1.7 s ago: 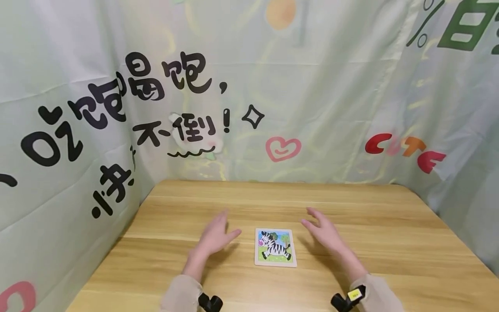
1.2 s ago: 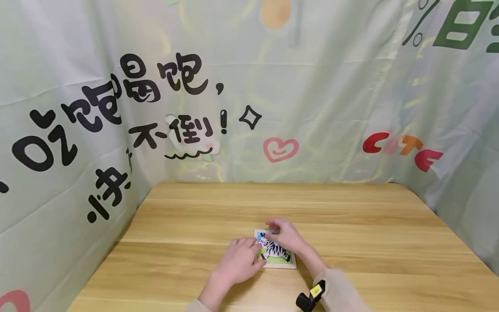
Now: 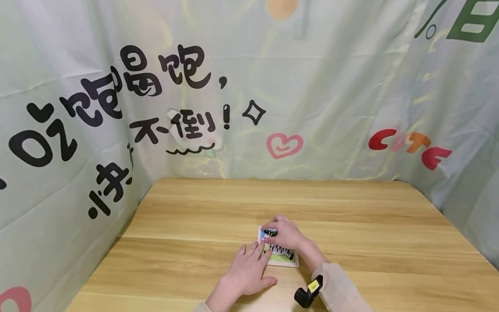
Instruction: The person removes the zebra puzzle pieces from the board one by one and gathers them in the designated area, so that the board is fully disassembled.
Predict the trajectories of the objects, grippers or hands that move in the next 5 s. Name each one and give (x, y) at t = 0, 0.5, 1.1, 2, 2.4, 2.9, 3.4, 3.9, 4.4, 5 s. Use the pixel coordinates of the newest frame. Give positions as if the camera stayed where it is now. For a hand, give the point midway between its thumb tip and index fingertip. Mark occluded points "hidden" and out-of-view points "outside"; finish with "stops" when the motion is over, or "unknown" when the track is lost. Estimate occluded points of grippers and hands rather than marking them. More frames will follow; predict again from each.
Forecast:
blue zebra-ear corner puzzle piece: (267, 234) (266, 234) (266, 234) (266, 234) (266, 233) (274, 225) (308, 225) (316, 226) stops
right hand: (266, 236) (266, 236) (266, 237) (267, 235) (269, 232) (279, 223) (313, 222) (322, 224) (319, 229) (317, 226)

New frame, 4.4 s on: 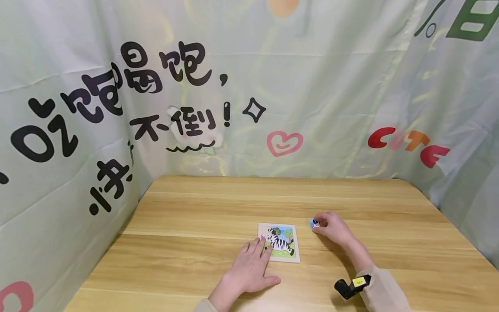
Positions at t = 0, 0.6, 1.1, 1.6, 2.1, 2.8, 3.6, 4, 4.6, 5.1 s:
right hand: (319, 226) (317, 223) (311, 216) (279, 228) (274, 233) (275, 234) (275, 231) stops

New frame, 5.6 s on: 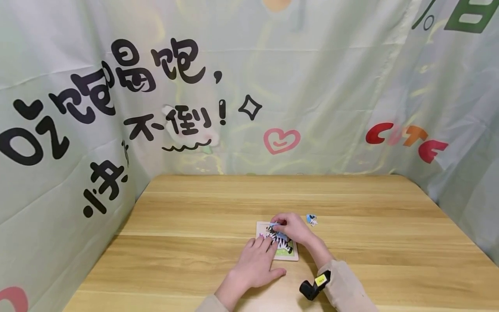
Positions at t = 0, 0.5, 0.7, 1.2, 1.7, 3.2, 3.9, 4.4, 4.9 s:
zebra-mane and tree puzzle piece: (274, 227) (273, 227) (273, 224) (276, 220) (307, 215) (327, 219) stops
right hand: (276, 227) (276, 227) (277, 224) (280, 220) (312, 213) (334, 220) (288, 226) (285, 234) (287, 235)

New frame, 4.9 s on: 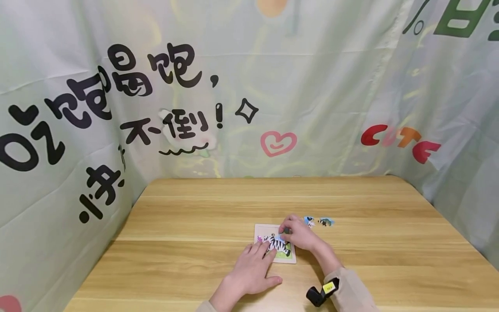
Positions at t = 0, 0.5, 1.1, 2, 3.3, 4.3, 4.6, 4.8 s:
sky and tree corner puzzle piece: (285, 232) (285, 231) (282, 230) (304, 229) (341, 222) stops
right hand: (285, 237) (284, 236) (282, 232) (306, 227) (350, 222) (350, 216) (322, 211) (302, 216)

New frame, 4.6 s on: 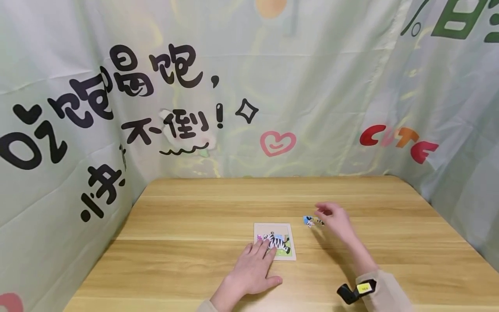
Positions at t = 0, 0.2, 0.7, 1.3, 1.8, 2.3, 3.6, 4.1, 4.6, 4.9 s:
pink zebra-muzzle puzzle piece: (261, 238) (261, 238) (261, 238) (263, 239) (263, 239) (262, 239) (311, 229) (312, 234) stops
left hand: (284, 264) (285, 267) (284, 276) (283, 274) unknown
right hand: (322, 210) (302, 215) (270, 234) (269, 240) (269, 241) (271, 238) (319, 229) (321, 233) (318, 238) (318, 237)

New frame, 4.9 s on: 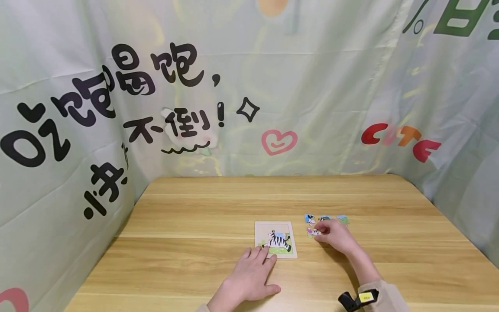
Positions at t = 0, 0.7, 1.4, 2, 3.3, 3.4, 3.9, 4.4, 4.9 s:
right hand: (319, 235) (296, 224) (277, 237) (278, 237) (277, 236) (277, 236) (278, 234) (279, 233) (283, 231)

